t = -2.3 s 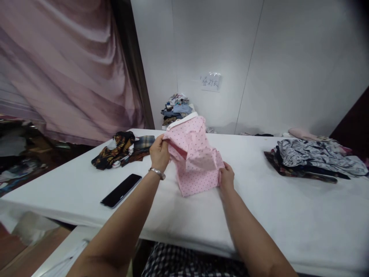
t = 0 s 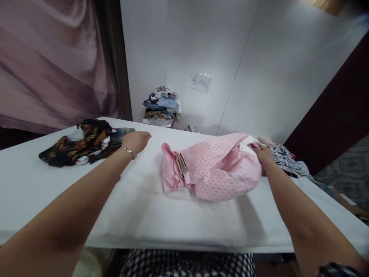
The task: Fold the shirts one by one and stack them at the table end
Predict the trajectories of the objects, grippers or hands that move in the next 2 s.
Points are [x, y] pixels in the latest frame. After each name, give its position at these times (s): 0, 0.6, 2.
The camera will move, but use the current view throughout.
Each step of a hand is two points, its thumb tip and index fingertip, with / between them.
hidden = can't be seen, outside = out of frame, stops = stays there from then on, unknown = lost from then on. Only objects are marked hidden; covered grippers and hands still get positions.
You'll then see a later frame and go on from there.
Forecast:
pink polka-dot shirt with white collar: [220, 169] [202, 177] [187, 172]
left hand: [154, 140]/[152, 143] [174, 167]/[173, 170] [163, 167]/[166, 162]

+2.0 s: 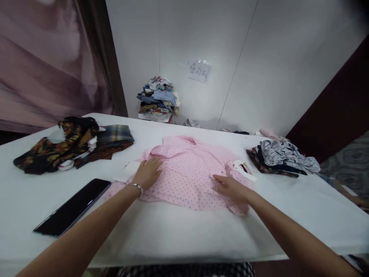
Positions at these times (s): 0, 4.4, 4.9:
pink polka-dot shirt with white collar: [187, 174] [184, 175] [189, 182]
right hand: [216, 185]/[211, 175] [250, 182]/[249, 179] [269, 188]/[270, 194]

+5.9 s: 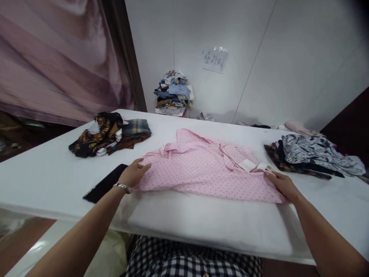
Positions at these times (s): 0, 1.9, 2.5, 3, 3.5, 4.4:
pink polka-dot shirt with white collar: [203, 169] [211, 171] [196, 168] [195, 169] [193, 169] [199, 168]
left hand: [151, 166]/[144, 162] [156, 159]/[154, 155] [167, 177]/[167, 168] [169, 177]/[168, 166] [171, 173]/[170, 165] [169, 157]/[179, 154]
right hand: [265, 174]/[264, 173] [267, 174]/[266, 172] [255, 160]/[253, 160] [255, 132]/[257, 133] [268, 100]/[267, 110] [260, 180]/[258, 165]

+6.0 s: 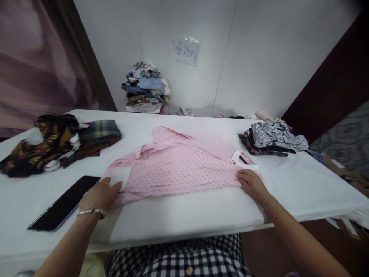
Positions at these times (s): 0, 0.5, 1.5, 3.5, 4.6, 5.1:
pink polka-dot shirt with white collar: [180, 166] [182, 168] [181, 171] [187, 172] [168, 175] [169, 176]
right hand: [241, 178]/[236, 177] [248, 172]/[245, 172] [181, 131]/[182, 130] unknown

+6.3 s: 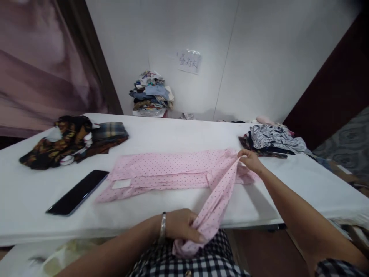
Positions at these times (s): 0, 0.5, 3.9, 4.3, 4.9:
pink polka-dot shirt with white collar: [179, 171] [186, 173] [196, 172] [199, 171] [213, 169]
left hand: [204, 239]/[204, 236] [132, 191]/[128, 194] unknown
right hand: [240, 159]/[239, 159] [236, 161]/[237, 162] [196, 175]/[196, 166] [196, 175]/[196, 167] [204, 164]/[205, 155]

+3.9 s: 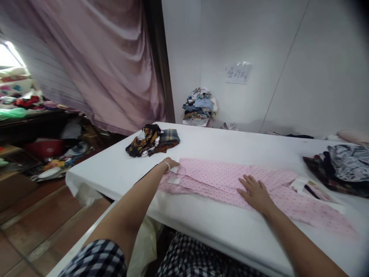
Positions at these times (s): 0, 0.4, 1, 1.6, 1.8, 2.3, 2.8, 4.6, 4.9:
pink polka-dot shirt with white collar: [239, 186] [242, 187] [262, 189] [262, 186] [259, 188] [249, 185] [228, 187] [253, 190] [250, 187]
right hand: [239, 190]/[239, 180] [238, 190]/[238, 180] [251, 181]/[252, 170] [223, 166]/[224, 154] [220, 169]/[224, 162] [224, 176]/[225, 171] [209, 181]/[211, 171] [272, 202]/[267, 203] [266, 196]/[266, 202]

